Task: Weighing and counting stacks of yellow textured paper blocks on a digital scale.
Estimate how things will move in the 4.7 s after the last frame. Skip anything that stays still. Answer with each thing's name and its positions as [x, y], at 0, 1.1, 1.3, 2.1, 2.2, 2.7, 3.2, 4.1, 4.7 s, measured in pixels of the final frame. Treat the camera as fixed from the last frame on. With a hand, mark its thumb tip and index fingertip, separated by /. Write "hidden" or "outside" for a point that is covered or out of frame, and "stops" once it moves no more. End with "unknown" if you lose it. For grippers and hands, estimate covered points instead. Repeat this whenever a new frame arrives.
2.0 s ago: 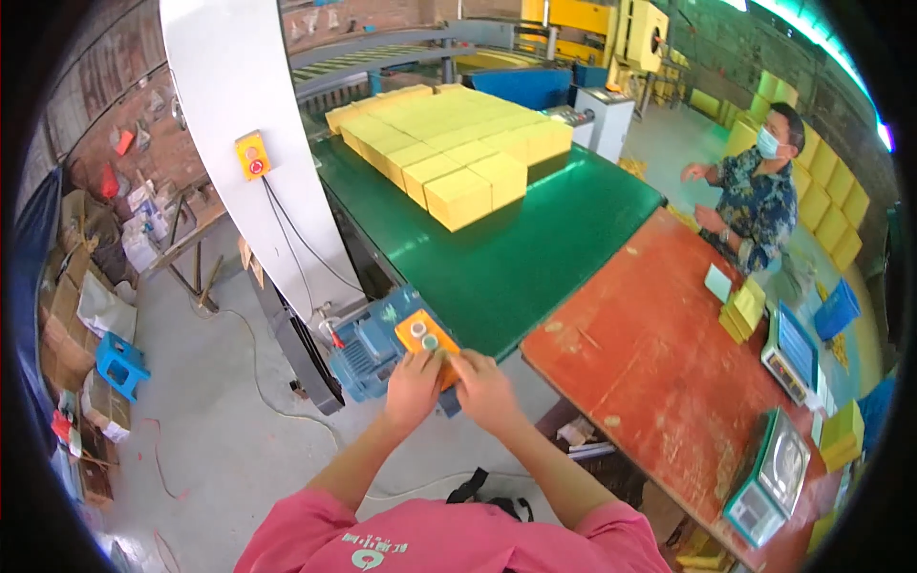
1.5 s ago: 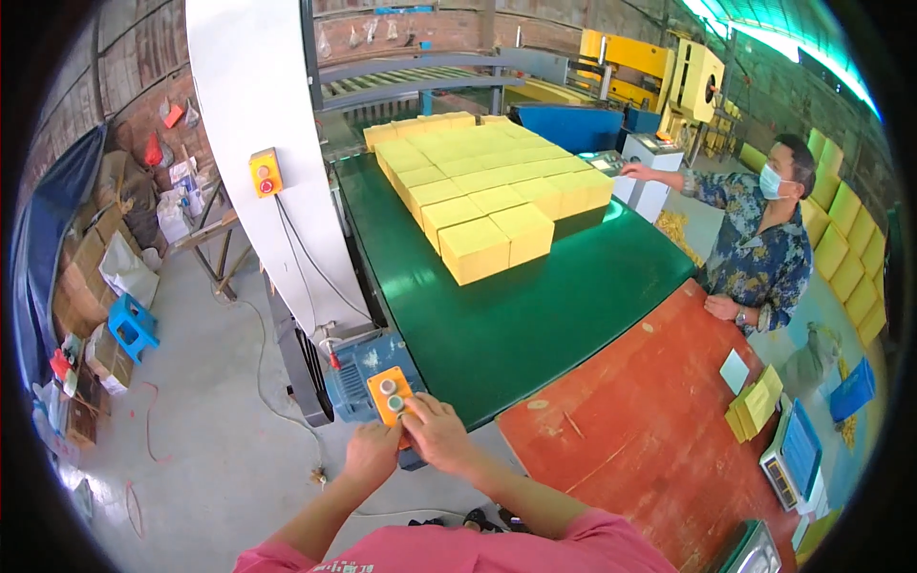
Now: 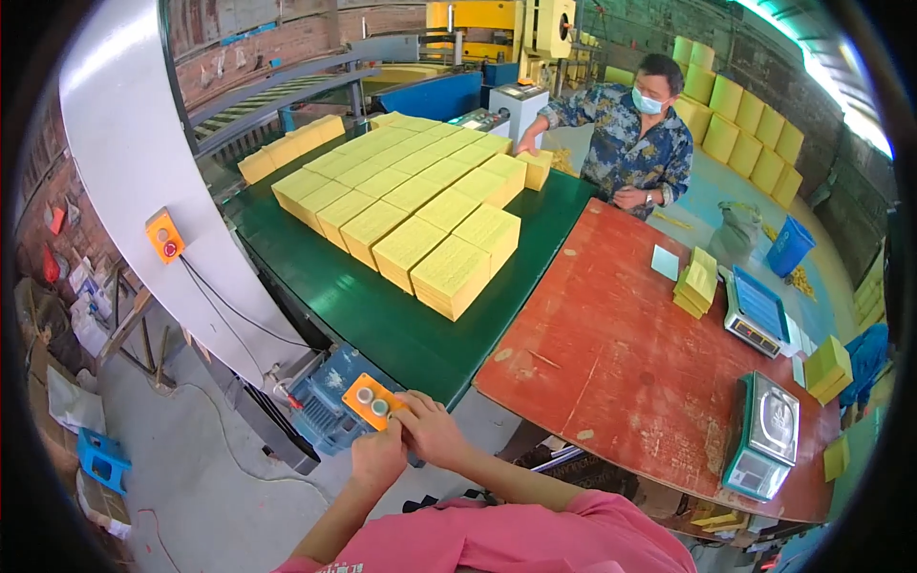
stack of yellow textured paper: [450, 278] [450, 278] [450, 278] [450, 278] [450, 278] [450, 278] [450, 278] [597, 357] [623, 413]
left hand: [402, 438]/[395, 434] [401, 439]/[394, 428] [400, 439]/[394, 429] [401, 442]/[396, 423] [401, 442]/[396, 423] [398, 440]/[392, 423] [394, 440]/[387, 423] [631, 369]/[626, 344] [648, 413]/[651, 379]
right hand: [403, 430]/[398, 413] [399, 430]/[398, 413] [399, 431]/[397, 414] [404, 429]/[400, 413] [404, 428]/[401, 412] [401, 431]/[398, 414] [399, 434]/[395, 414] [621, 372]/[625, 354] [656, 442]/[669, 423]

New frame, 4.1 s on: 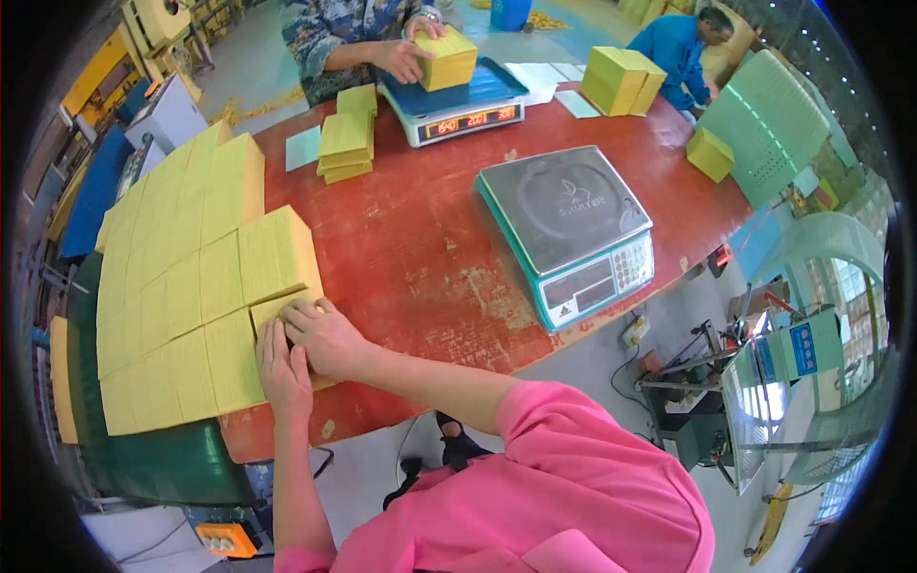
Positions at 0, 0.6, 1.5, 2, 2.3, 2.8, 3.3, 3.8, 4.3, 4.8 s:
stack of yellow textured paper: [291, 332] [342, 383] [608, 281] [572, 298] [597, 295] hidden hidden hidden [576, 350] [543, 353]
left hand: [297, 345]/[275, 321] [350, 377]/[317, 344] unknown
right hand: [299, 348]/[288, 326] [394, 392]/[385, 364] [634, 344]/[611, 296] [671, 310]/[649, 279] [663, 290]/[642, 267] [641, 302]/[625, 290] [637, 276]/[638, 264] [650, 271]/[650, 262] [595, 305]/[561, 320] [561, 313]/[532, 329]

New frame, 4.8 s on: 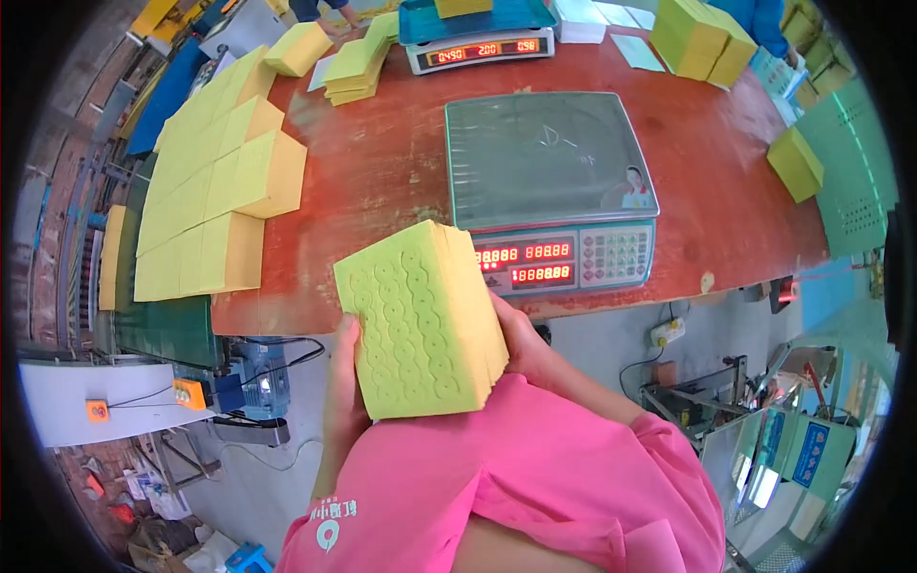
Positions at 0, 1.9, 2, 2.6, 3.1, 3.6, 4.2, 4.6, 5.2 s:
stack of yellow textured paper: [420, 319] [340, 273] [338, 273] [348, 287] [344, 268] [318, 267] [331, 255] [326, 260] [327, 263]
left hand: [345, 317]/[384, 297] [312, 302]/[325, 283] [309, 301]/[322, 282] [303, 297]/[330, 290] [305, 280]/[320, 263] [300, 309]/[300, 283] [315, 300]/[314, 274] [309, 306]/[310, 281] [328, 317]/[327, 302]
right hand: [479, 283]/[451, 289] [373, 249]/[366, 224] [371, 249]/[364, 223] [376, 253]/[370, 223] [375, 233]/[363, 209] [382, 256]/[361, 225] [383, 251]/[368, 218] [390, 242]/[348, 221] [381, 257]/[359, 228]

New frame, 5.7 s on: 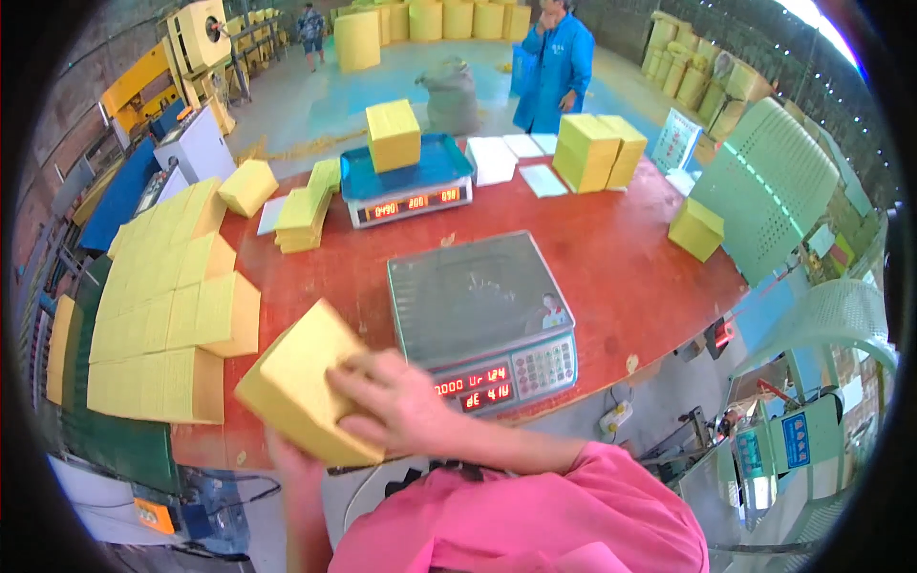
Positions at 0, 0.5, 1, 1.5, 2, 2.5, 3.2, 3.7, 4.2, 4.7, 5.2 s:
stack of yellow textured paper: [311, 387] [480, 261] [476, 280] [476, 280] [476, 280] [476, 280] [476, 280] [476, 280] [419, 293] [352, 337] [301, 400]
left hand: [271, 408]/[288, 380] [432, 259]/[463, 257] [364, 367]/[364, 356] [400, 385]/[402, 369] [352, 422]/[352, 409] [234, 390]/[230, 381] [227, 294]/[216, 286] [366, 278]/[374, 265] [347, 314]/[363, 316] [317, 337]/[345, 320] [260, 417]/[287, 407]
right hand: [353, 420]/[339, 371] [489, 256]/[493, 231] [516, 278]/[510, 251] [608, 314]/[600, 306] [568, 326]/[556, 322] [388, 401]/[374, 400] [348, 439]/[342, 430] [574, 282]/[568, 265] [456, 288]/[455, 272] [383, 335]/[384, 312] [331, 407]/[315, 367]

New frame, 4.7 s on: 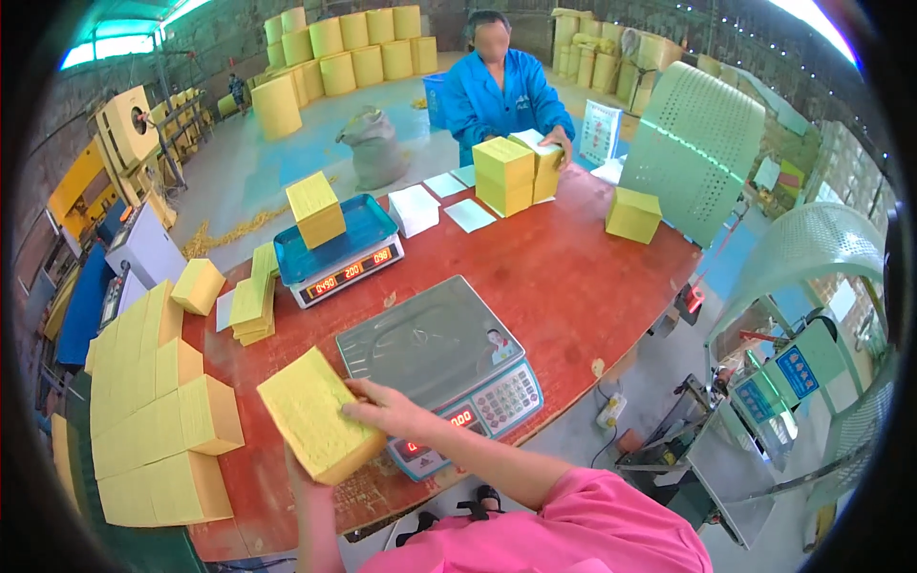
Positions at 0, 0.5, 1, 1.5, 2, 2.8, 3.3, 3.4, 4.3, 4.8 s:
stack of yellow textured paper: [321, 415] [295, 481] [320, 474] [321, 474] [326, 461] [343, 458] [318, 459] [319, 462] [328, 462] [339, 458]
left hand: [291, 422]/[311, 401] [263, 505]/[286, 490] [274, 482]/[297, 473] [283, 491]/[302, 481] [301, 498]/[288, 474] [338, 501]/[349, 492] [301, 500]/[303, 484] [306, 503]/[306, 486] [323, 502]/[322, 488] [333, 488]/[292, 469]
right hand: [344, 409]/[342, 386] [321, 482]/[296, 449] [356, 469]/[338, 449] [357, 470]/[337, 445] [366, 470]/[355, 443] [394, 490]/[381, 460] [365, 494]/[352, 464] [370, 498]/[356, 467] [385, 508]/[374, 477] [389, 509]/[376, 475]

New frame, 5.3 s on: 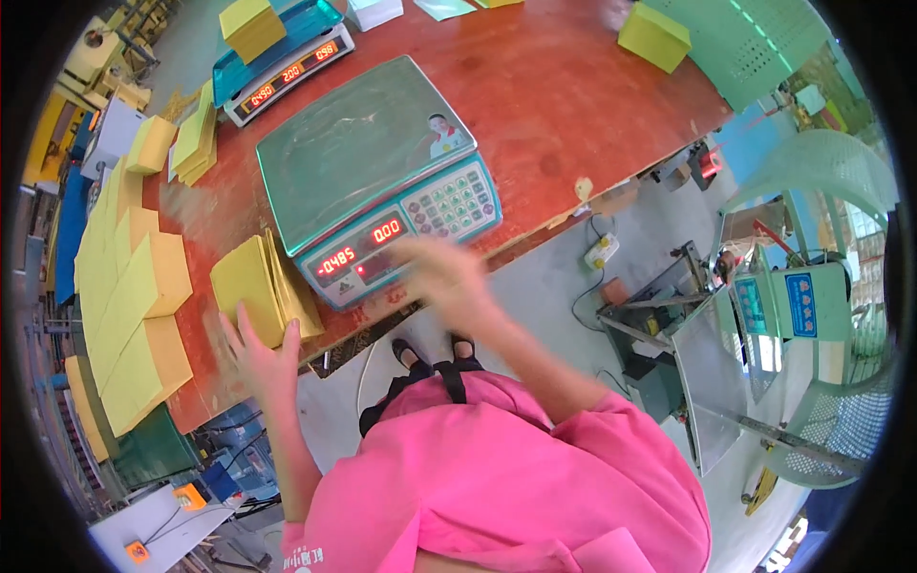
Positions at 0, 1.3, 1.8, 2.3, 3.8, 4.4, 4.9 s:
stack of yellow textured paper: [262, 291] hidden [264, 290] [262, 293] [252, 302] [231, 317] [318, 358]
right hand: [411, 276]/[396, 256] [486, 199]/[490, 178] [501, 193]/[500, 172] [493, 195]/[493, 173] [300, 318]/[282, 292] [237, 368]/[208, 346] [506, 217]/[522, 184]

